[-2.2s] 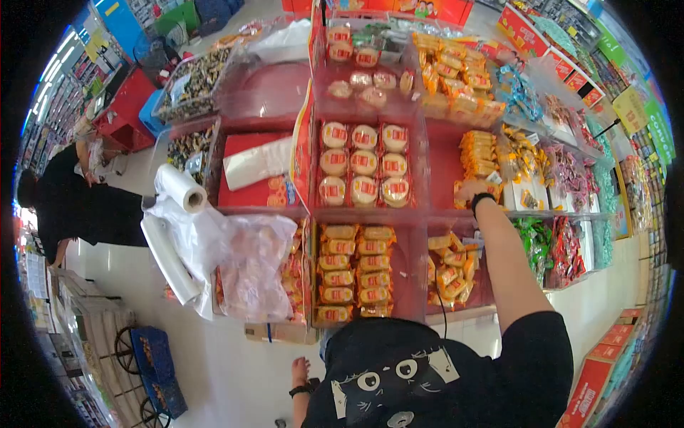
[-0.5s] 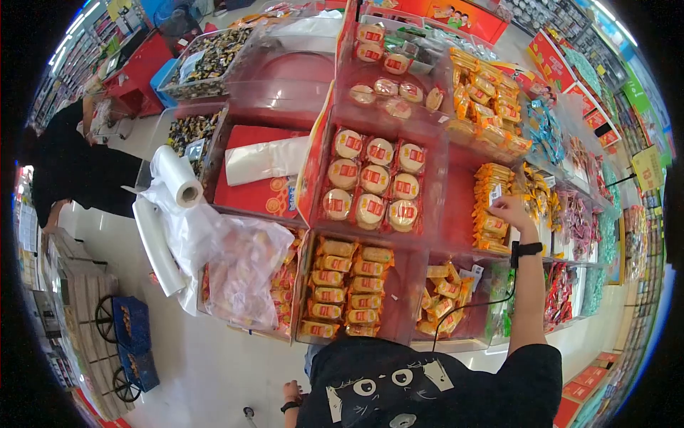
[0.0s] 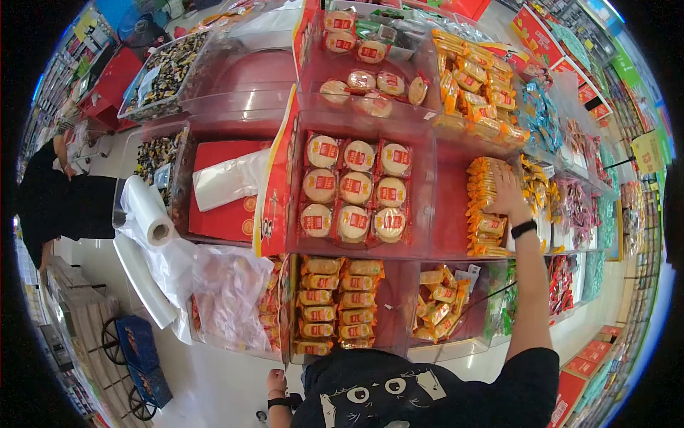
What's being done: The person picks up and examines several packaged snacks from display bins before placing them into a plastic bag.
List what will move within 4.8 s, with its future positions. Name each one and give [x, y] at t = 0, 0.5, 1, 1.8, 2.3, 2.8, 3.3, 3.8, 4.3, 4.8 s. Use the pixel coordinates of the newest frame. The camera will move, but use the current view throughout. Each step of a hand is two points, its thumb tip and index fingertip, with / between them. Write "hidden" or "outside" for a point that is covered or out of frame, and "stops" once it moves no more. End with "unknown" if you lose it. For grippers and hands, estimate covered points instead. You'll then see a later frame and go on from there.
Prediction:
bunch of orange snack packets: hidden hidden [459, 237] [448, 225] [443, 224] [448, 232] [445, 229] [488, 238] [457, 294] hidden
left hand: [281, 371]/[280, 371] [284, 370]/[284, 371] [290, 373]/[291, 375] [294, 372]/[296, 373] [297, 384]/[299, 382] [286, 372]/[285, 371] [288, 368]/[289, 367] [289, 367]/[291, 368] [284, 365]/[286, 365] [291, 371]/[293, 372]
right hand: [487, 210]/[494, 163] [484, 197]/[495, 155] [473, 221]/[481, 201] [449, 251]/[454, 207] [436, 249]/[443, 201] [442, 247]/[445, 206] [437, 247]/[440, 219] [479, 274]/[483, 244] [484, 242]/[485, 220] [477, 230]/[483, 211]

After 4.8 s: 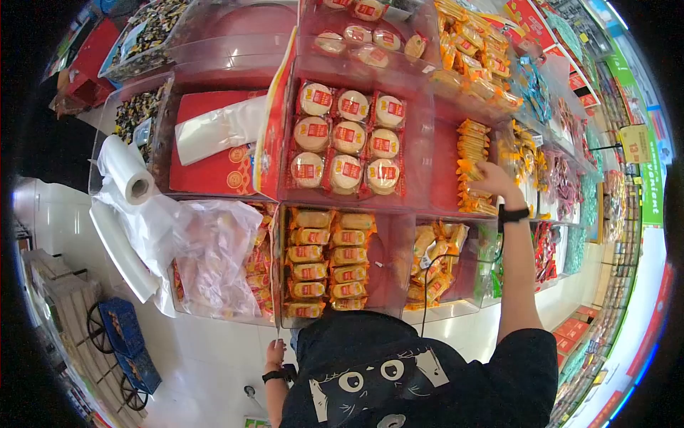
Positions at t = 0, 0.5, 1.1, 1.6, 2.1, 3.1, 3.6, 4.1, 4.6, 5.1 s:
orange wrapped snack cake: [470, 171] [482, 204] [461, 263] hidden hidden hidden hidden hidden hidden hidden
bunch of orange snack packets: hidden [475, 132] [475, 132] [470, 127] [464, 125] [486, 251] hidden hidden hidden hidden
bunch of orange snack packets: hidden hidden hidden hidden hidden [461, 163] [461, 163] [444, 151] [444, 158] [479, 171]
left hand: [279, 339]/[282, 340] [276, 332]/[277, 334] [281, 339]/[282, 341] [270, 338]/[271, 338] [263, 339]/[262, 339] [269, 335]/[269, 332] [267, 327]/[268, 325] [275, 338]/[276, 338] [270, 328]/[272, 328] [273, 327]/[275, 327]
right hand: [471, 186]/[476, 168] [480, 207]/[480, 193] [481, 253]/[481, 236] [459, 124]/[492, 126] [450, 121]/[480, 123] [490, 220]/[495, 205] [449, 166]/[478, 145] [437, 132]/[451, 137] [432, 146]/[462, 142] [475, 181]/[479, 136]

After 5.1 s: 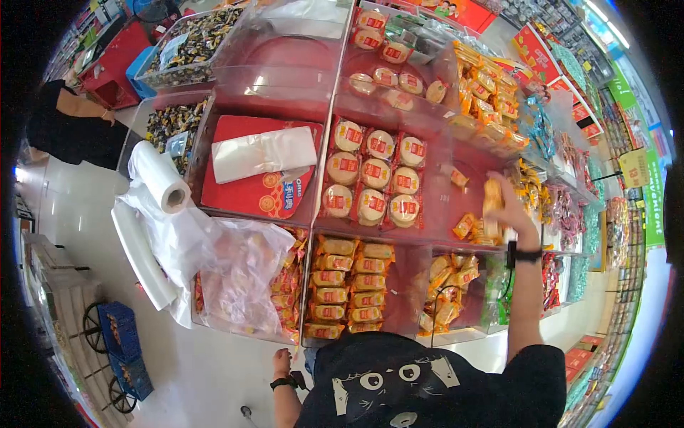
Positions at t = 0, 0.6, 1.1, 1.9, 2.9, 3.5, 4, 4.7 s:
bunch of orange snack packets: [473, 230] [473, 230] [470, 228] [471, 229] [482, 300] hidden hidden hidden
orange wrapped snack cake: [456, 177] [456, 177] [456, 177] [456, 177] [456, 177] [448, 182] [454, 322] hidden
left hand: [286, 348]/[287, 348] [278, 341]/[280, 342] [289, 367]/[291, 367] [281, 354]/[281, 352] [280, 355]/[283, 354] [281, 358]/[286, 357] [275, 362]/[277, 362] [275, 378]/[281, 368]
right hand: [487, 215]/[491, 176] [496, 231]/[491, 203] [492, 241]/[463, 218] [481, 240]/[466, 212] [497, 271]/[505, 226] [438, 185]/[439, 176] [454, 326]/[459, 308] [450, 305]/[454, 294]

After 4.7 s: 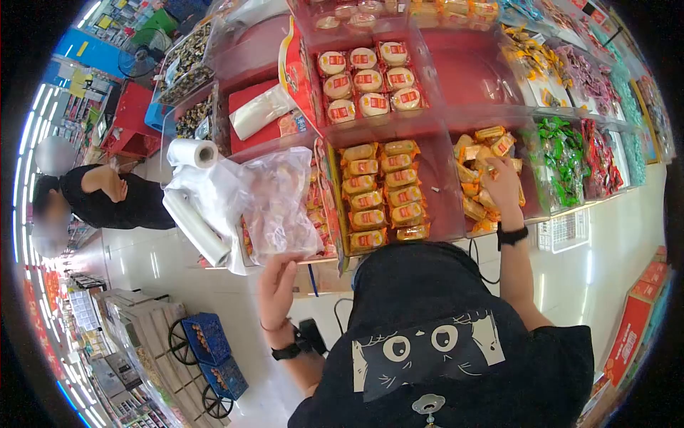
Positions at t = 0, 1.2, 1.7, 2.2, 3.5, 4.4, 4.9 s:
orange wrapped snack cake: hidden [359, 236] [394, 240] [410, 232] [403, 212] stops
left hand: [293, 264]/[300, 254] [355, 251]/[344, 226] [383, 264]/[387, 223] [389, 239]/[389, 221] [322, 261]/[326, 254] [331, 257]/[325, 252] [339, 253]/[331, 251]
right hand: [486, 174]/[486, 161] [499, 162]/[504, 151] [409, 237]/[405, 223] [422, 227]/[428, 219] [406, 221]/[425, 209] [492, 200]/[498, 181] [465, 176]/[476, 156]

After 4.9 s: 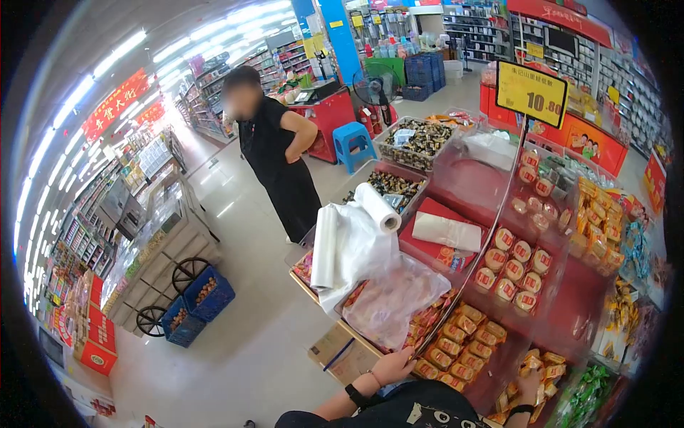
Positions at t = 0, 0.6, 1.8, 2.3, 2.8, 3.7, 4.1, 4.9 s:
pair of orange snack packets: [531, 364] [555, 344] [475, 321] [468, 315] [504, 342] [500, 348] [503, 347] [507, 344]
left hand: [416, 361]/[411, 356] [436, 341]/[444, 330] [471, 327]/[479, 318] [473, 324]/[477, 304] [444, 330]/[449, 324] [408, 321]/[416, 324] [406, 322]/[414, 325] [396, 324]/[404, 328]
right hand: [517, 376]/[533, 368] [544, 353]/[563, 345] [501, 318]/[492, 311] [483, 323]/[481, 310] [514, 337]/[509, 337] [495, 358]/[505, 342] [498, 358]/[509, 344] [511, 348]/[510, 344]

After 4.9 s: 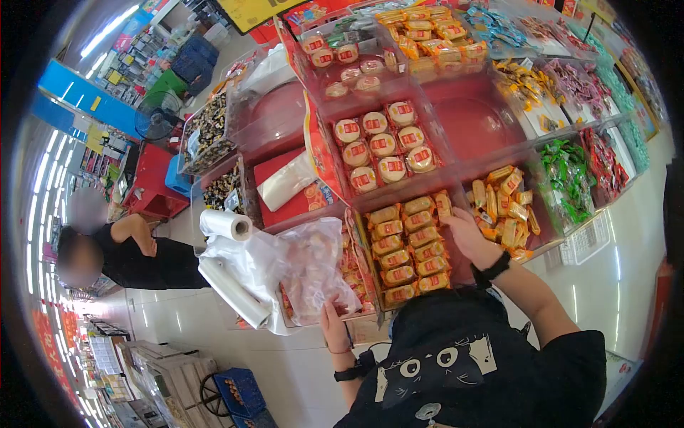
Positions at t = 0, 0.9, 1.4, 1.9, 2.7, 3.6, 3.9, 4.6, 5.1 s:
orange wrapped snack cake: hidden [500, 201] [493, 200] [439, 197] [442, 199] [443, 198] [442, 199] [444, 199] [446, 205]
left hand: [327, 302]/[339, 295] [351, 296]/[356, 292] [375, 288]/[369, 284] [373, 287]/[357, 286] [373, 287]/[354, 284] [373, 287]/[357, 282] stops
right hand: [447, 215]/[442, 211] [500, 209]/[504, 206] [491, 209]/[501, 205] [440, 209]/[440, 199] [444, 212]/[445, 204] [448, 214]/[448, 211] [444, 214]/[440, 204] [451, 219]/[447, 211] [509, 177]/[512, 180]

